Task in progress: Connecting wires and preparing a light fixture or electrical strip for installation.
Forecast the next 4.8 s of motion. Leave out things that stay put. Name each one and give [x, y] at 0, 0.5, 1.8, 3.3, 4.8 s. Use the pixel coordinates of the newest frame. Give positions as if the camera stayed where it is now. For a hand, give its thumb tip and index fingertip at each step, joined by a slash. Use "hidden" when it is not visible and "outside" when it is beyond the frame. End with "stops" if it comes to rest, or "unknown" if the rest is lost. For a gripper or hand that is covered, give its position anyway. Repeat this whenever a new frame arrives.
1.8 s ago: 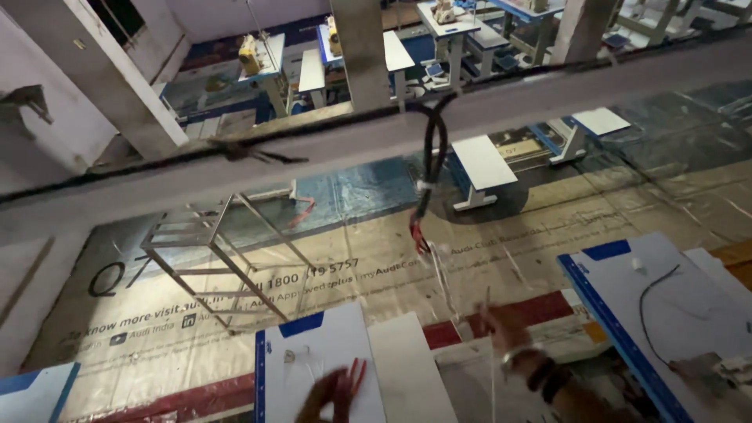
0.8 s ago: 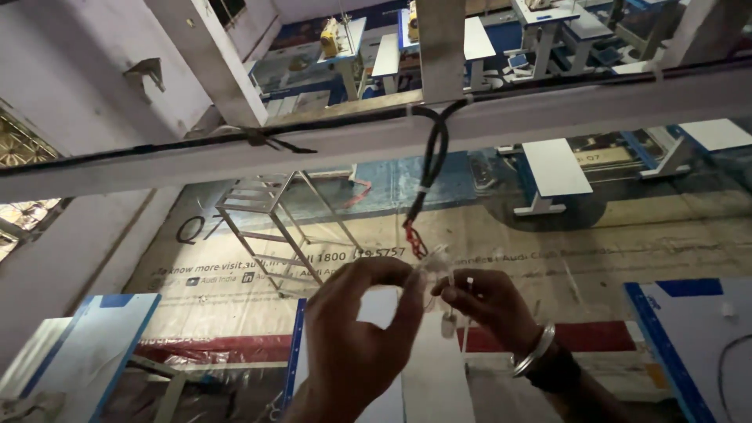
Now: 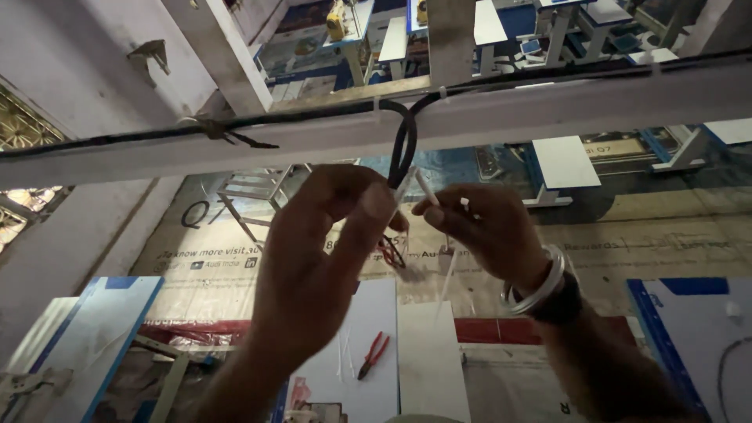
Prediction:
white zip tie: [448, 280] [438, 266] [483, 220] [472, 185] [439, 156]
black cable bundle with terminal connector: [396, 179] [402, 162] [416, 149] [421, 143] [404, 142]
white wire with plug: [421, 183] [415, 178] [343, 202] [290, 250] [347, 224]
left hand: [375, 195]/[376, 195] [396, 185]/[409, 184] [389, 166]/[412, 161] [379, 170]/[408, 159] [385, 172]/[404, 148]
right hand: [431, 213]/[423, 207] [420, 202]/[416, 197] [575, 255]/[559, 231] [549, 216]/[538, 197] [495, 159]/[470, 158]

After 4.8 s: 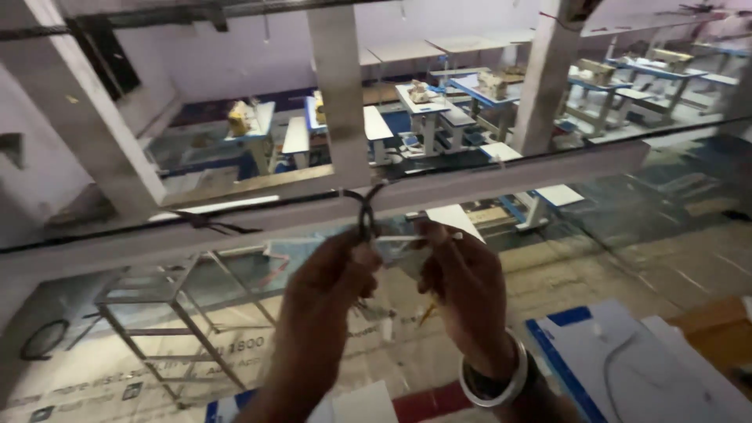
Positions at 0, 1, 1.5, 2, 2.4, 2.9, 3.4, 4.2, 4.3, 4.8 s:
white zip tie: [402, 239] [399, 242] [313, 261] [368, 256] [419, 251] [398, 261] stops
yellow tester screwdriver: [428, 311] [495, 288] hidden hidden hidden hidden hidden hidden hidden hidden
black cable bundle with terminal connector: [365, 229] [372, 239] [366, 246] [360, 253] [374, 216] [368, 207] stops
white wire with plug: [385, 300] hidden hidden hidden hidden [366, 359] [369, 349] [373, 333] [374, 333] hidden
left hand: [369, 256]/[377, 235] [373, 256]/[359, 231] [372, 281]/[362, 263] [369, 263]/[354, 240] [378, 253]/[372, 225] [370, 247]/[366, 218] [367, 248]/[364, 218] [370, 247]/[368, 218] stops
right hand: [448, 237]/[425, 238] [462, 260]/[455, 250] [329, 277]/[311, 251] [375, 225]/[374, 213] [389, 250]/[386, 231] [435, 230]/[426, 194] [441, 238]/[436, 216] [443, 232]/[438, 212] [440, 232]/[434, 213] [446, 235]/[439, 216]

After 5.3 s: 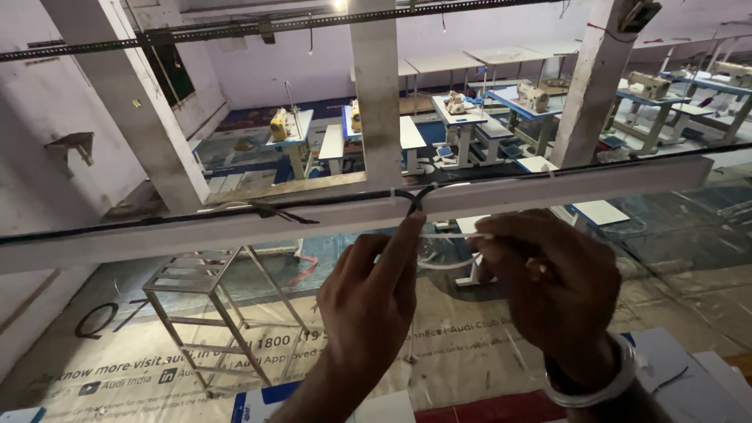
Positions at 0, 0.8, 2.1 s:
right hand: [493, 240]/[490, 221] [494, 240]/[489, 220] [457, 264]/[448, 246]

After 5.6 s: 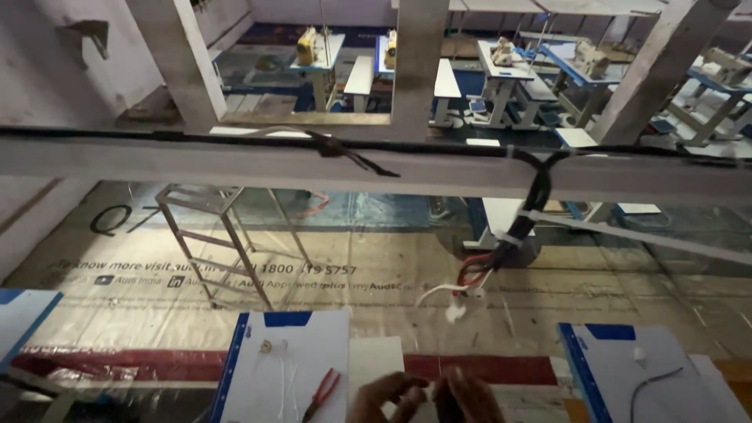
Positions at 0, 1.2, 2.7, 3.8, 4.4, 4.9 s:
yellow tester screwdriver: hidden [349, 316] hidden [262, 175] [283, 200] [300, 221]
white taped fixture lead wire: [347, 153] [347, 153] [378, 161] [324, 126] [336, 158] [339, 156]
left hand: [418, 388]/[418, 381] [372, 306]/[369, 310] [344, 214]/[381, 184] [318, 155]/[324, 162] [343, 188]/[344, 178] [347, 186]/[348, 166]
right hand: [453, 369]/[439, 399] [511, 389]/[523, 375] [401, 235]/[401, 205] [382, 268]/[354, 262] [381, 239]/[392, 215] [380, 182]/[381, 173]

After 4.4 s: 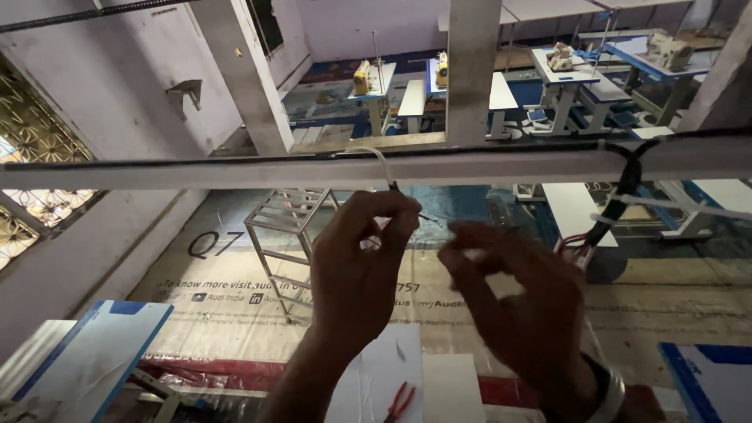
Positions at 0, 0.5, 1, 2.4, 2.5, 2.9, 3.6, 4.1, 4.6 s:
yellow tester screwdriver: [357, 228] [372, 245] [364, 244] [341, 247] [338, 249] [319, 257] [323, 261] hidden hidden
white taped fixture lead wire: [394, 187] [397, 184] [397, 181] [362, 187] [357, 190] [347, 190] [351, 196] [358, 183] [358, 183]
left hand: [408, 215]/[408, 207] [411, 214]/[412, 196] [409, 208]/[406, 192] [378, 217]/[374, 204] [374, 220]/[371, 206] [364, 220]/[361, 209] [366, 225]/[366, 209] [347, 247]/[319, 219] [467, 384]/[463, 321]
right hand: [443, 260]/[453, 238] [441, 209]/[441, 201] [433, 204]/[440, 185] [401, 217]/[412, 193] [397, 217]/[404, 201] [391, 212]/[397, 201] [387, 220]/[391, 212] [382, 266]/[393, 234] unknown

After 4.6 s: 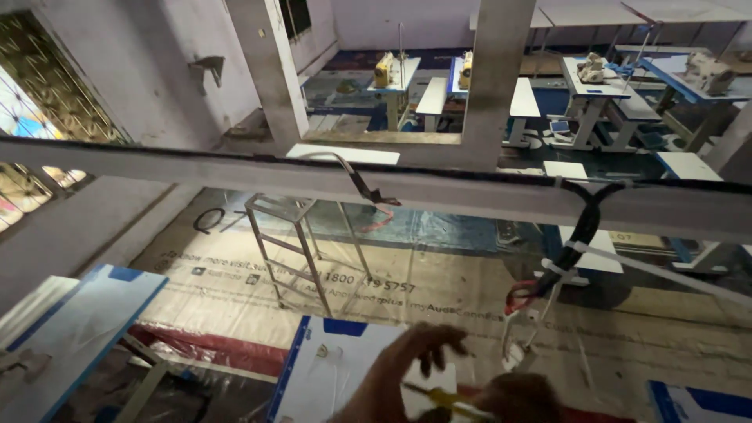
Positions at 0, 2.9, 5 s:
black cable bundle with terminal connector: [572, 249] [488, 231] [524, 252]
left hand: [452, 398]/[457, 331] [419, 255]/[439, 211] [446, 255]/[436, 217]

